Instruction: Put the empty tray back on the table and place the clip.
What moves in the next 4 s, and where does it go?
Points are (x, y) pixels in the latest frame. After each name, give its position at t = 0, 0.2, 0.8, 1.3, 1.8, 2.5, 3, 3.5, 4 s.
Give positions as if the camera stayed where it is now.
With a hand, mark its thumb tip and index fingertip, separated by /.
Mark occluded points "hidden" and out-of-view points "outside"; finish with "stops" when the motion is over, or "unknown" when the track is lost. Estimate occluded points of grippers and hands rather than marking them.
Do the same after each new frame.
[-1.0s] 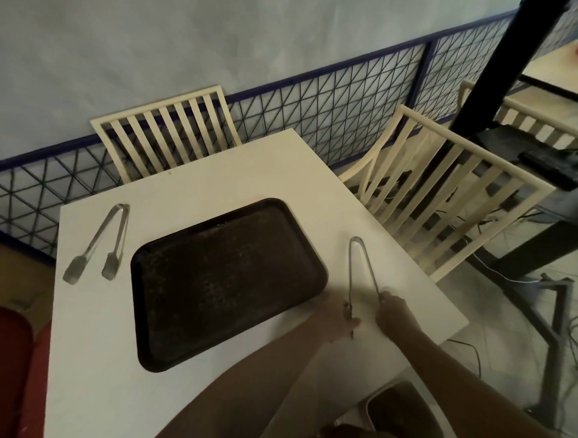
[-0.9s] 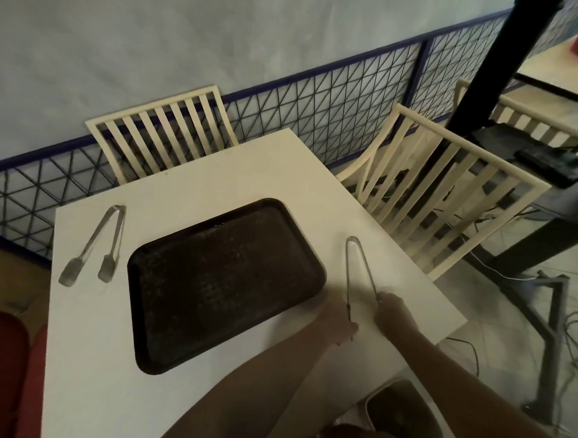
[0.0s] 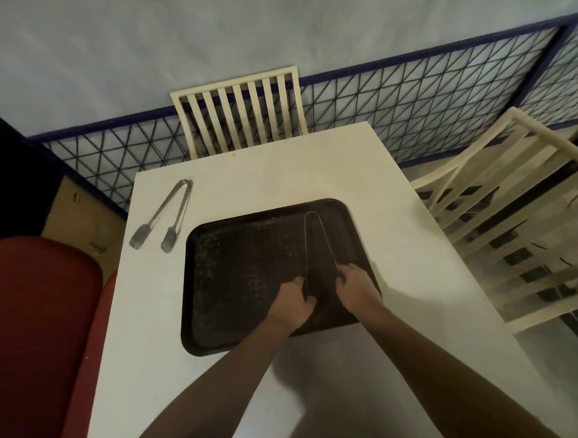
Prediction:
metal tongs: (167, 216) (167, 216) (167, 216) (167, 216) (162, 213) (155, 212) (204, 240) (247, 271) (249, 271)
left hand: (310, 293)/(308, 283) (306, 291)/(303, 281) (291, 275)/(282, 272) (170, 266)/(166, 261) (132, 239)/(127, 228) (126, 237)/(135, 238) (172, 274)/(178, 259) (221, 310)/(223, 293) (259, 294)/(227, 276)
right hand: (339, 274)/(336, 265) (332, 271)/(329, 267) (320, 259)/(328, 243) (214, 256)/(215, 251) (158, 240)/(174, 233) (160, 241)/(169, 234) (212, 276)/(218, 256) (262, 307)/(262, 287) (288, 291)/(302, 260)

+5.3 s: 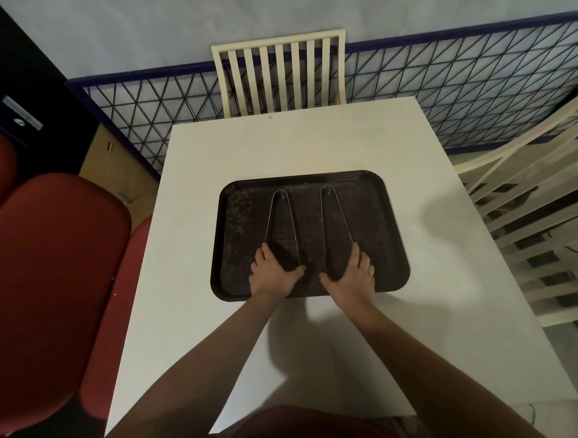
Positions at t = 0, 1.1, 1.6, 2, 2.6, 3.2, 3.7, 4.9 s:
metal tongs: (337, 229) (336, 231) (336, 231) (336, 232) (337, 234) (337, 236) (348, 224) (348, 224)
metal tongs: (282, 233) (282, 236) (281, 238) (281, 239) (281, 240) (281, 241) (293, 229) (293, 229)
dark rectangular tray: (308, 233) (308, 233) (308, 233) (308, 233) (308, 233) (308, 233) (308, 233) (321, 215)
left hand: (303, 266)/(261, 241) (257, 258)/(257, 251) (257, 258)/(257, 251) (257, 260)/(257, 252) (261, 266)/(258, 255) (260, 265)/(258, 254) (243, 258)/(240, 255) (230, 262)/(231, 252)
right hand: (321, 271)/(359, 242) (322, 273)/(362, 244) (322, 273)/(362, 244) (322, 274)/(362, 245) (362, 267)/(366, 251) (362, 267)/(363, 253) (357, 264)/(369, 246) (417, 251)/(422, 245)

